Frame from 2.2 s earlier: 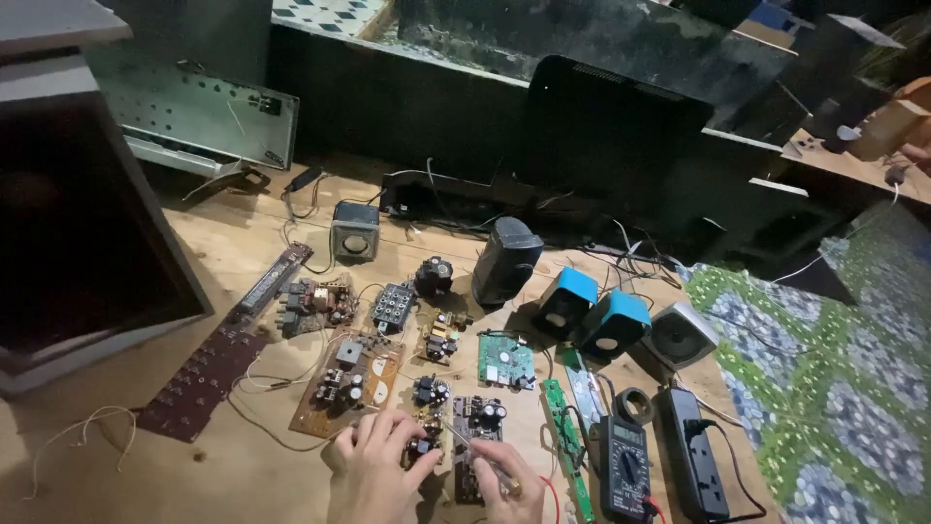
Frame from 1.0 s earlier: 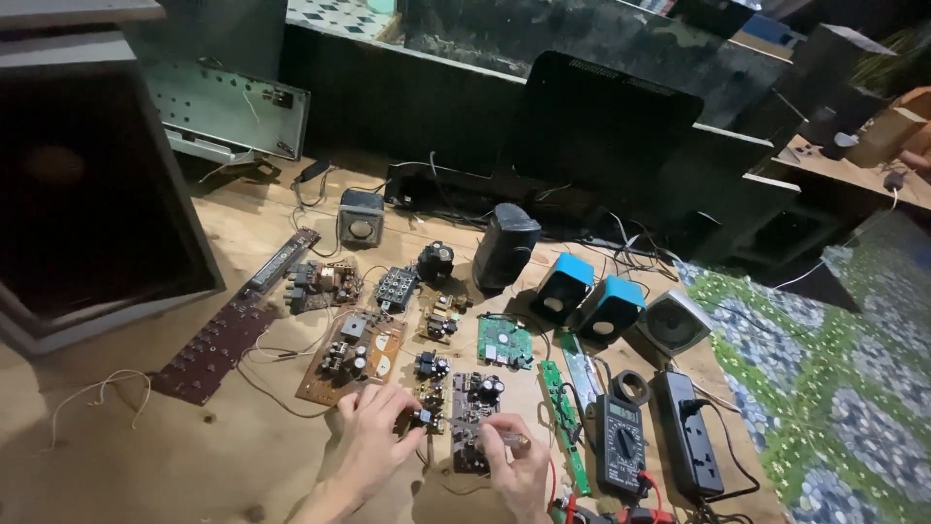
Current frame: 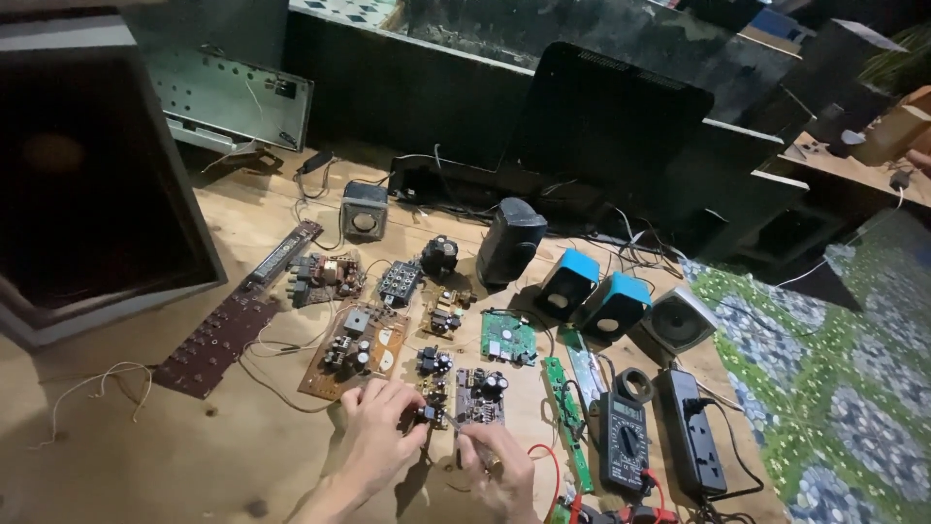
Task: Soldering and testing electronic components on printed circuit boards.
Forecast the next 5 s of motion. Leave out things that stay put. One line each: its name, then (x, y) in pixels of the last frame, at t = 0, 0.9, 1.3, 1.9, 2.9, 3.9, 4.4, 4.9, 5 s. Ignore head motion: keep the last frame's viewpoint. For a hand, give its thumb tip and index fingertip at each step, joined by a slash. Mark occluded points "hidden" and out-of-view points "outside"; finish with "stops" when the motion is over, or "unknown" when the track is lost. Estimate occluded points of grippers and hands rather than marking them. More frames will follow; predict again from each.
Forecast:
clear-handled tester screwdriver: (474, 447) (475, 442) (495, 445) (489, 445) (484, 447) (478, 446) stops
right hand: (463, 439)/(460, 433) (467, 438)/(464, 433) (486, 434)/(479, 437) (480, 435)/(473, 440) (475, 439)/(469, 441) (473, 442)/(469, 441) (472, 441)/(465, 446) stops

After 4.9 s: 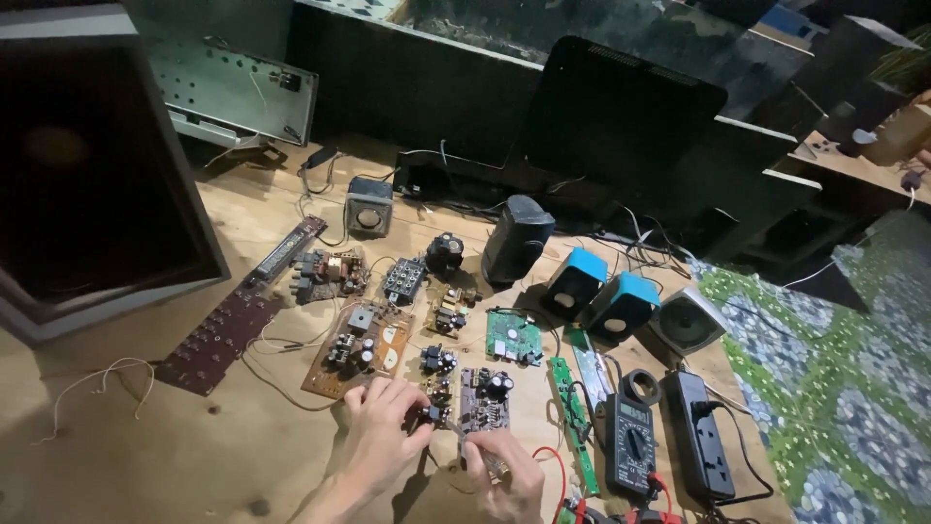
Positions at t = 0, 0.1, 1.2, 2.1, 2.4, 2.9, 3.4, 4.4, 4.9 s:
clear-handled tester screwdriver: (477, 454) (478, 453) (479, 442) (483, 445) (493, 441) (489, 443) (496, 442) (487, 446) (471, 444)
right hand: (470, 444)/(462, 446) (469, 445)/(462, 446) (468, 438)/(465, 429) (472, 437)/(469, 426) (487, 439)/(482, 432) (478, 439)/(471, 435) (488, 436)/(480, 433) (479, 444)/(471, 437) (468, 447)/(461, 439)

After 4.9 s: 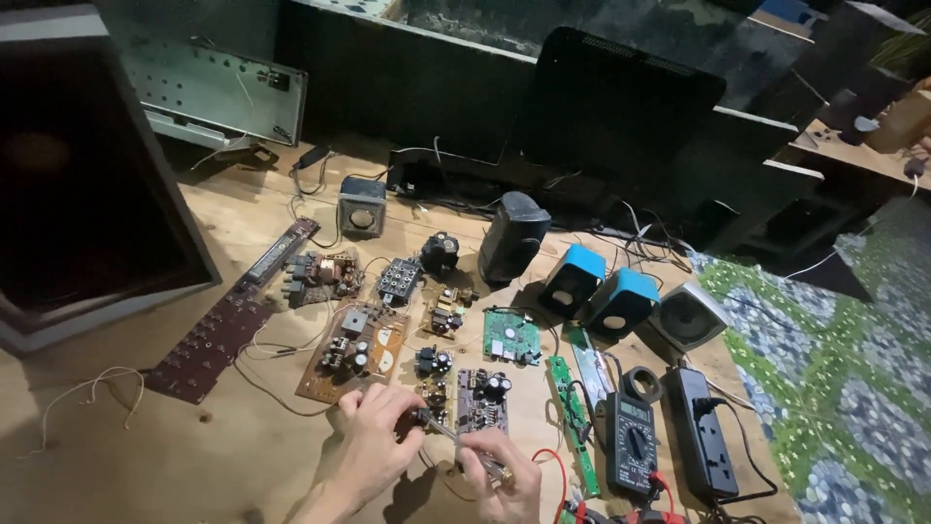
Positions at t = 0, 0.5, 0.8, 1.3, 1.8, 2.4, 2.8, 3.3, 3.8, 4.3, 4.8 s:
clear-handled tester screwdriver: (467, 448) (504, 440) (493, 438) (472, 441) (489, 438) (479, 448) (477, 456) (488, 452) (487, 453) (477, 451) (476, 461)
right hand: (463, 452)/(456, 443) (501, 430)/(491, 425) (485, 430)/(481, 425) (465, 440)/(462, 432) (482, 432)/(477, 425) (465, 443)/(465, 430) (459, 447)/(461, 431) (477, 446)/(471, 440) (477, 446)/(471, 438) (462, 448)/(462, 430) (457, 450)/(456, 434)

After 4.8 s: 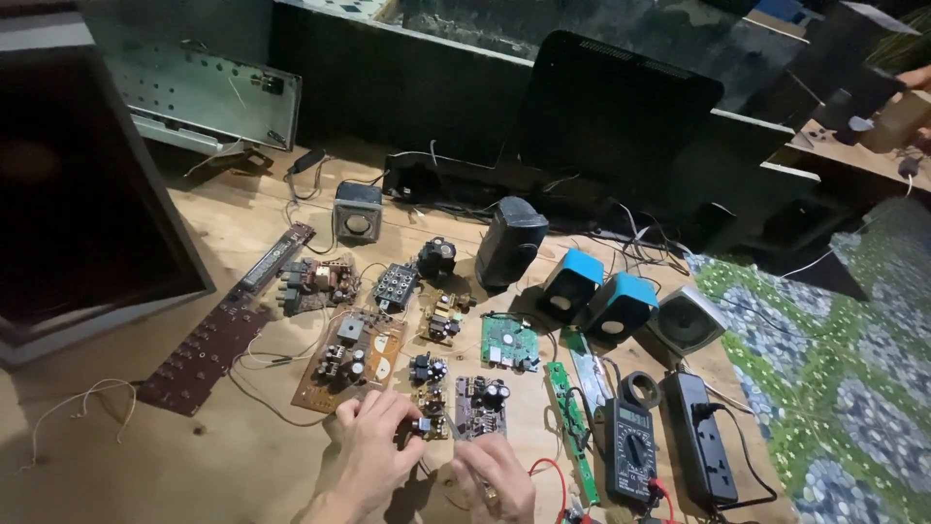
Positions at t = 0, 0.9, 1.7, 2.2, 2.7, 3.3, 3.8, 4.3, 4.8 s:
clear-handled tester screwdriver: (474, 473) (492, 453) (468, 374) (464, 374) (455, 384) stops
right hand: (455, 462)/(454, 446) (483, 452)/(480, 443) (464, 361)/(461, 375) (468, 361)/(465, 375) (440, 377)/(442, 388) stops

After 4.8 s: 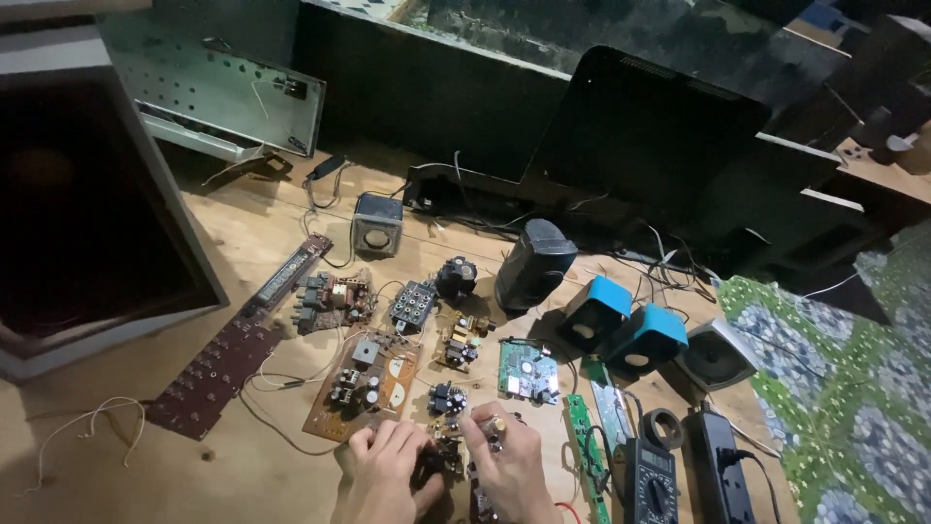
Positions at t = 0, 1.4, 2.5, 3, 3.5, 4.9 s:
clear-handled tester screwdriver: (479, 429) (489, 416) stops
right hand: (464, 419)/(466, 434) (495, 395)/(488, 413) (500, 393)/(492, 405) (506, 398)/(493, 413) (491, 407)/(485, 419) (491, 405)/(484, 414)

